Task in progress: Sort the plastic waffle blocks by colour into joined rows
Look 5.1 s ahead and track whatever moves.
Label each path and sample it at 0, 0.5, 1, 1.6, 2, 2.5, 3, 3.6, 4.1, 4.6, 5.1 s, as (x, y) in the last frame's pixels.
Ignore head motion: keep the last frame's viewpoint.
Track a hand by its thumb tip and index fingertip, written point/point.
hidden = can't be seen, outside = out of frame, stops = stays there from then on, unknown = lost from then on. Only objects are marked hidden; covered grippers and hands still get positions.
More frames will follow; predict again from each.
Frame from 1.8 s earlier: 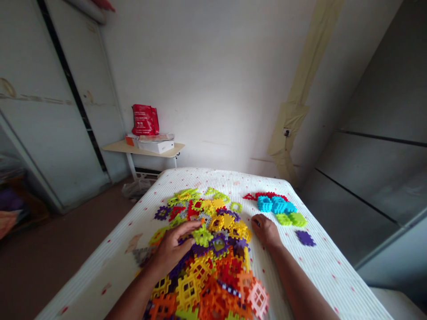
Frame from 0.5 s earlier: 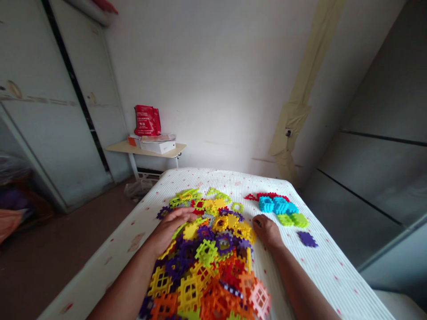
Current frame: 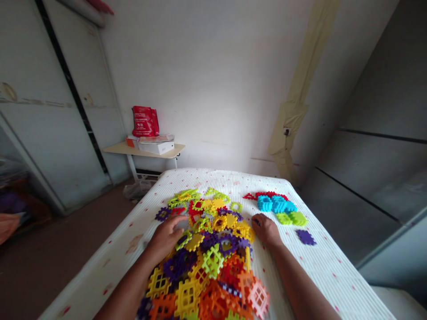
lime green square frame block: (184, 240) (188, 238) (214, 231) (216, 244) (221, 248) (263, 217) (271, 220) stops
lime green ring block: (236, 207) (236, 207) (236, 207) (236, 207) (236, 207) (236, 207) (236, 207) (236, 207) (236, 207) (236, 206) (269, 215)
left hand: (186, 228)/(189, 220) (182, 233)/(181, 238) (207, 236)/(201, 230) (204, 245)/(206, 244) (205, 250)/(209, 250) (206, 248)/(209, 239) (207, 247)/(210, 241) (206, 248)/(209, 242) (207, 247)/(210, 243) (213, 253)/(216, 246) (214, 254)/(217, 244)
right hand: (255, 222)/(251, 222) (255, 222)/(252, 222) (256, 223)/(252, 223) (224, 248)/(221, 236) (222, 272)/(217, 249) (260, 222)/(261, 217) (271, 227)/(273, 224) (270, 224)/(272, 223) (257, 216)/(253, 212) (238, 212)/(237, 205) (268, 219)/(270, 213)

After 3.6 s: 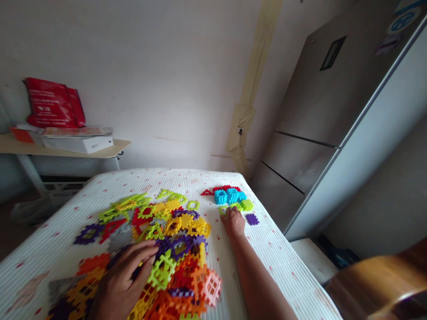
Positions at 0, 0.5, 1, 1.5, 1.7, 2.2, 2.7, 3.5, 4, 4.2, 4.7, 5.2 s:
lime green square waffle block: (162, 269) (162, 269) (166, 267) (168, 267) (168, 267) (167, 267) (166, 268) (159, 255) (156, 251) (157, 251) (154, 247) (155, 247)
lime green ring block: (193, 205) (193, 205) (193, 205) (223, 208) (230, 207) (232, 207) stops
left hand: (152, 260)/(156, 252) (153, 258)/(158, 253) (162, 262)/(166, 253) (163, 263)/(167, 251) (163, 263)/(167, 252) (164, 263)/(167, 252) (159, 267)/(169, 252) (151, 257)/(157, 243) (149, 252)/(145, 240) (146, 252)/(143, 240) (141, 251)/(137, 237) (145, 251)/(139, 238)
right hand: (225, 215)/(227, 214) (213, 211)/(210, 208) (195, 210)/(194, 204) (223, 212)/(225, 206) (225, 212)/(227, 208) (225, 213)/(226, 211) (223, 213)/(226, 210) (194, 225)/(191, 224) (171, 251)/(165, 245) (173, 247)/(166, 248) (172, 243)/(170, 231) (153, 268)/(156, 241)

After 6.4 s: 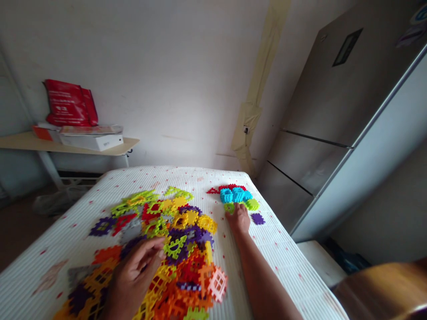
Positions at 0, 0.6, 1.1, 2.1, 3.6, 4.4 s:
lime green triangle block: (175, 247) (175, 247) (175, 247) (179, 241) (213, 208) (214, 211)
left hand: (164, 251)/(162, 242) (163, 253)/(163, 244) (162, 254)/(164, 245) (169, 255)/(177, 249) (159, 249)/(160, 240) (158, 250)/(160, 242)
right hand: (230, 212)/(233, 205) (230, 213)/(234, 207) (230, 212)/(233, 208) (208, 214)/(206, 215) (222, 210)/(218, 207) (218, 219)/(213, 215)

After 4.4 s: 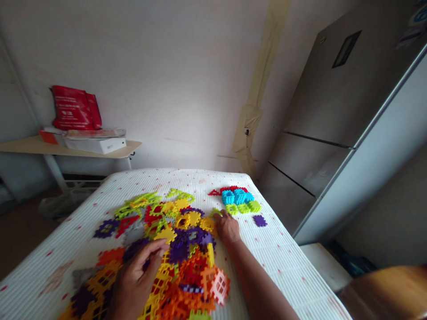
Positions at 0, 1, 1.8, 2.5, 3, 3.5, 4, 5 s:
lime green triangle block: hidden hidden hidden hidden (157, 225) (166, 244) (164, 239) (199, 230)
small lime green waffle block: hidden hidden hidden hidden (154, 220) (160, 234) (156, 235) (161, 236)
left hand: (161, 252)/(163, 244) (162, 253)/(164, 245) (140, 240)/(147, 234) (165, 228)/(154, 236) (156, 226)/(150, 234) (161, 241)/(157, 248) (161, 239)/(153, 248) (163, 240)/(156, 244)
right hand: (220, 220)/(215, 217) (218, 220)/(213, 220) (217, 221)/(211, 220) (216, 221)/(211, 221) (217, 221)/(211, 221) (186, 240)/(176, 230) (167, 262)/(163, 256) (209, 231)/(203, 224)

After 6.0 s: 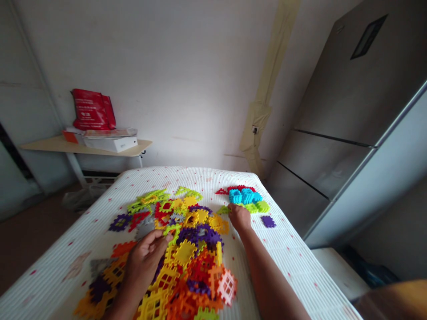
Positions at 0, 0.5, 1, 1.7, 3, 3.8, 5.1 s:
small lime green waffle block: (172, 233) (172, 233) (172, 233) (181, 238) (241, 209) (243, 209) (251, 208)
left hand: (174, 238)/(167, 237) (174, 238)/(167, 238) (173, 236)/(169, 237) (172, 242)/(178, 239) (172, 240)/(176, 236) (171, 240)/(176, 237) (201, 196)/(200, 191)
right hand: (233, 210)/(229, 208) (232, 209)/(229, 211) (231, 209)/(227, 208) (187, 242)/(185, 238) (244, 211)/(243, 205) (244, 212)/(243, 206) (219, 215)/(216, 218)

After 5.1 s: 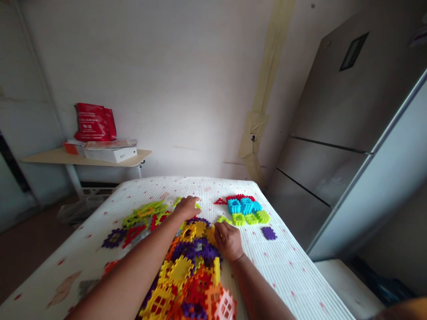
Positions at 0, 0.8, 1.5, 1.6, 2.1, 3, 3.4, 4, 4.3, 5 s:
lime green lattice waffle block: (196, 207) (192, 209) (169, 239) (164, 240) (158, 248) (174, 253) (175, 255) (171, 259) (164, 248) (221, 205)
lime green open waffle block: hidden hidden (164, 231) (159, 233) (150, 242) (163, 254) (169, 262) (167, 266) (157, 263) (165, 249)
left hand: (199, 207)/(198, 202) (199, 209)/(197, 204) (166, 233)/(167, 224) (159, 234)/(161, 224) (150, 242)/(151, 235) (161, 254)/(164, 236) (169, 256)/(168, 255) (171, 260)/(163, 265) (162, 252)/(157, 261) (162, 250)/(163, 245)
right hand: (217, 228)/(214, 231) (217, 228)/(214, 231) (214, 231)/(210, 233) (214, 231)/(211, 233) (193, 246)/(186, 239) (182, 243)/(184, 242) (183, 246)/(185, 243) (182, 249)/(181, 241) (167, 270)/(178, 244) (220, 216)/(224, 207)

